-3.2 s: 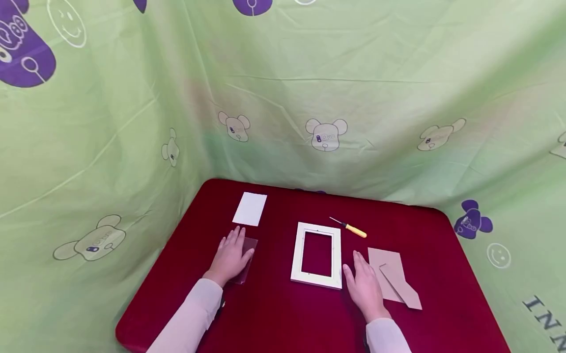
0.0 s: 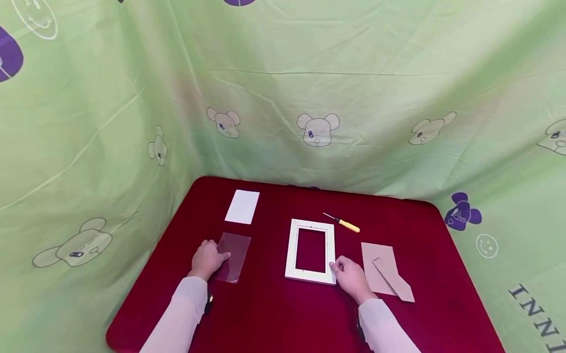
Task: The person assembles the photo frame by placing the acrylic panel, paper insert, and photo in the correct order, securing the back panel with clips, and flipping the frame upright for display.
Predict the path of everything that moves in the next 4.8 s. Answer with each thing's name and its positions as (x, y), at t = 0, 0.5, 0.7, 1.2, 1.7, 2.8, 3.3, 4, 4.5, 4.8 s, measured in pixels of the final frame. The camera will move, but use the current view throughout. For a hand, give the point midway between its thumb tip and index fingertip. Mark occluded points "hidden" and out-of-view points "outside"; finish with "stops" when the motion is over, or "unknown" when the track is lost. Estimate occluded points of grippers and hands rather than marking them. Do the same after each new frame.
clear acrylic panel: (232, 258) (231, 258) (230, 258) (227, 258) (226, 257) (234, 248) (244, 243) (255, 242) (260, 241) (264, 241)
left hand: (226, 255) (224, 253) (222, 251) (219, 251) (218, 252) (227, 245) (237, 240) (248, 240) (253, 239) (257, 238)

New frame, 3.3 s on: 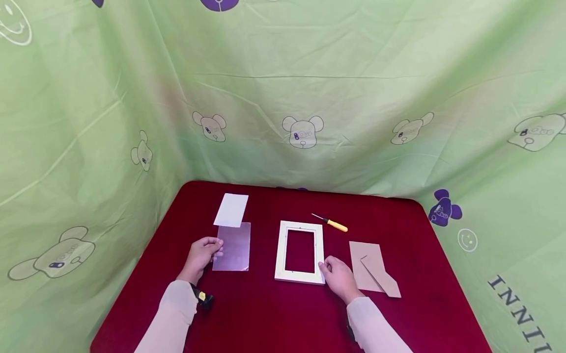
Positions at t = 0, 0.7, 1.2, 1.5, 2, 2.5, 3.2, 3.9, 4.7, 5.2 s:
clear acrylic panel: (232, 246) (243, 245) (248, 244) (253, 243) (258, 244) (264, 245) (272, 246) (280, 244) (286, 244) (291, 244)
left hand: (226, 244) (237, 244) (242, 242) (246, 241) (252, 241) (258, 243) (266, 243) (274, 241) (281, 241) (285, 242)

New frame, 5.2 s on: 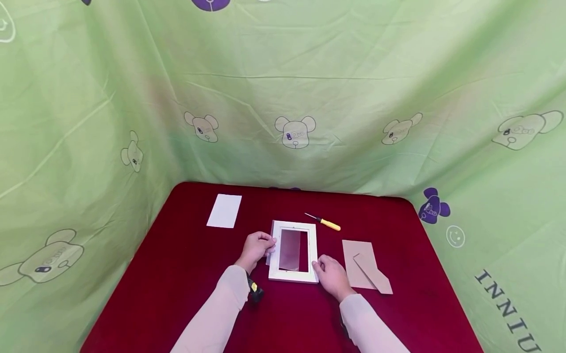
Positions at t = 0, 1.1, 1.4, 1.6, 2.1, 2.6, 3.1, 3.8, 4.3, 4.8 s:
left hand: (279, 242) (286, 243) (287, 243) (287, 242) (289, 244) (289, 246) (288, 247) stops

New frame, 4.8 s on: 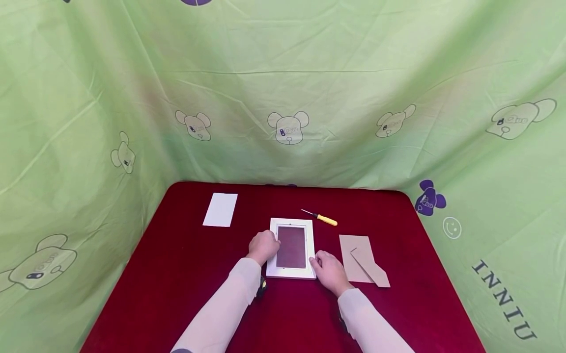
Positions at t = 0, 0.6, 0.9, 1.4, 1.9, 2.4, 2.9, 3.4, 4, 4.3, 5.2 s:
left hand: (282, 247) (282, 249) (284, 250) (281, 242) (282, 243) (282, 243) (280, 243) (273, 241) (247, 234) (234, 233) (213, 224)

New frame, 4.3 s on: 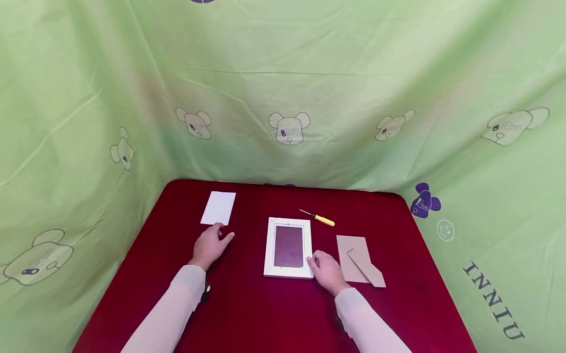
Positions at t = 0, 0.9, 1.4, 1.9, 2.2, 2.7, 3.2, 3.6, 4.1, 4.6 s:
left hand: (232, 232) (211, 223) (208, 220) (208, 220) (210, 222) (209, 222) (208, 221) (208, 218) (209, 223) (213, 222)

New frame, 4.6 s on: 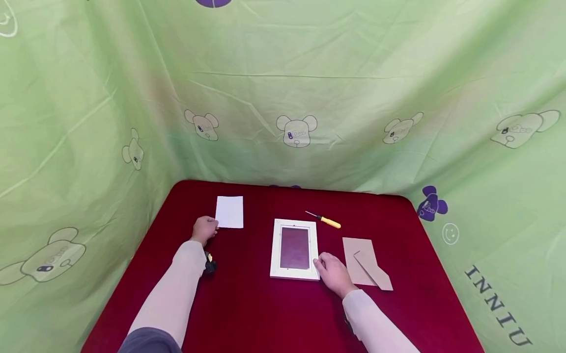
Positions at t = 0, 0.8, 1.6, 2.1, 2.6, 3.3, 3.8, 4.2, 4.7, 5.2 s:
white paper sheet: (229, 212) (231, 213) (229, 213) (230, 218) (233, 223) (237, 225) (243, 229) (248, 233) (255, 237) (261, 238)
left hand: (220, 224) (222, 228) (220, 228) (220, 233) (224, 239) (227, 241) (233, 246) (238, 250) (245, 254) (251, 254)

